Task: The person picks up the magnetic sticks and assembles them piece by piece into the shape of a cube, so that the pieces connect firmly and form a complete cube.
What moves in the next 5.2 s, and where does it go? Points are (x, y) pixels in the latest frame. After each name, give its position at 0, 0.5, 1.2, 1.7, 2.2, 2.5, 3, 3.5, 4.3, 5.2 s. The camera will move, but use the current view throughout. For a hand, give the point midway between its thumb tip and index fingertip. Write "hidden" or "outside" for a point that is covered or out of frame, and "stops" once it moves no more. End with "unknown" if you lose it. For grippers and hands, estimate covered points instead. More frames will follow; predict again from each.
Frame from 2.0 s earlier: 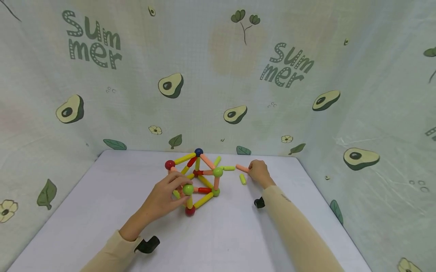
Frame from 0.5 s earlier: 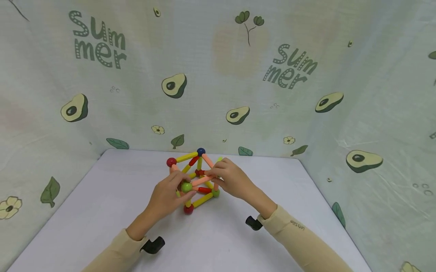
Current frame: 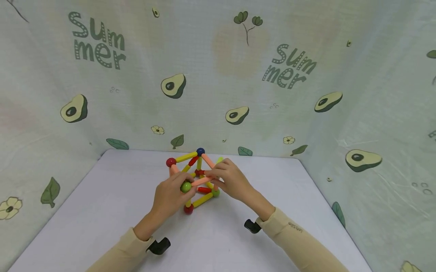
long lime-green magnetic stick: (221, 169) (221, 169) (221, 169) (221, 169) (221, 169) (221, 169) (221, 169) (223, 172) (227, 178) (198, 194)
left hand: (195, 188) (194, 187) (191, 189) (190, 190) (190, 190) (190, 190) (190, 190) (190, 190) (187, 191) (185, 197)
right hand: (208, 180) (212, 178) (235, 172) (246, 180) (247, 182) (246, 184) (237, 178) (220, 173) (230, 185) (196, 198)

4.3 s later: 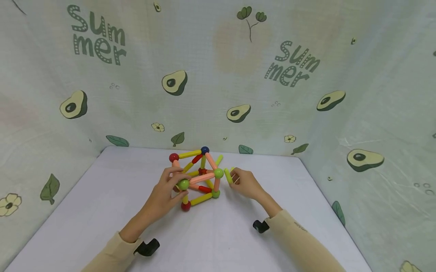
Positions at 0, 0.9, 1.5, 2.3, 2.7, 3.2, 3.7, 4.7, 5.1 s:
short lime-green magnetic stick: hidden (243, 180) (243, 180) (243, 180) (243, 180) (242, 179) (237, 183) (214, 188) (213, 185)
long lime-green magnetic stick: (228, 176) (199, 192) stops
left hand: (188, 189) (185, 195) (187, 197) (193, 202) stops
right hand: (231, 184) (197, 196) (195, 197) (202, 197) (236, 188) (244, 181) (238, 186) (215, 191) (213, 189)

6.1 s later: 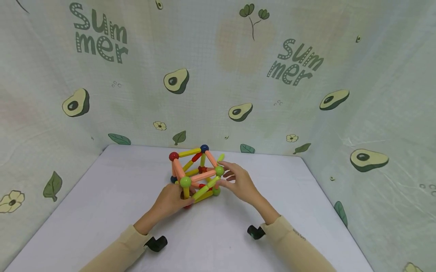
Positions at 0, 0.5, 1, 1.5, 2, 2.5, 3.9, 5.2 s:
magnetic stick-and-ball cube frame: (196, 176) (196, 176) (197, 176) (198, 178) (199, 178) (202, 180) (200, 185) (198, 187)
long pink magnetic stick: (203, 176) (203, 176) (204, 176) (203, 177) (204, 177) (209, 180) (212, 185) (212, 187)
short lime-green magnetic stick: (213, 182) (212, 182) (212, 181) (211, 182) (211, 183) (216, 187) (217, 190) (217, 190)
long lime-green magnetic stick: (200, 193) (200, 192) (200, 192) (199, 192) (199, 192) (202, 197) (204, 202) (206, 205)
left hand: (194, 200) (194, 200) (193, 199) (192, 199) (189, 196) (178, 160) (178, 166) (176, 172)
right hand: (217, 174) (216, 176) (216, 175) (217, 177) (218, 178) (223, 182) (222, 166) (228, 157)

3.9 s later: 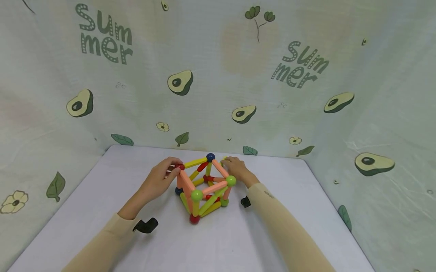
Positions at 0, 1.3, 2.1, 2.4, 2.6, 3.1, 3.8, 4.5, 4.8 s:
long pink magnetic stick: (215, 187) (215, 189) (212, 196) (211, 196) (212, 195) (216, 191) stops
long lime-green magnetic stick: (224, 161) (229, 156) (195, 177) stops
short lime-green magnetic stick: hidden (237, 173) (237, 173) (237, 173) (237, 173) (236, 173) (236, 173) (240, 174) (237, 163)
left hand: (181, 168) (180, 174) (181, 176) (183, 176) (186, 177) stops
right hand: (225, 167) (231, 159) (196, 181) (195, 180) (196, 180) (219, 167) (239, 176) (241, 176) (236, 168)

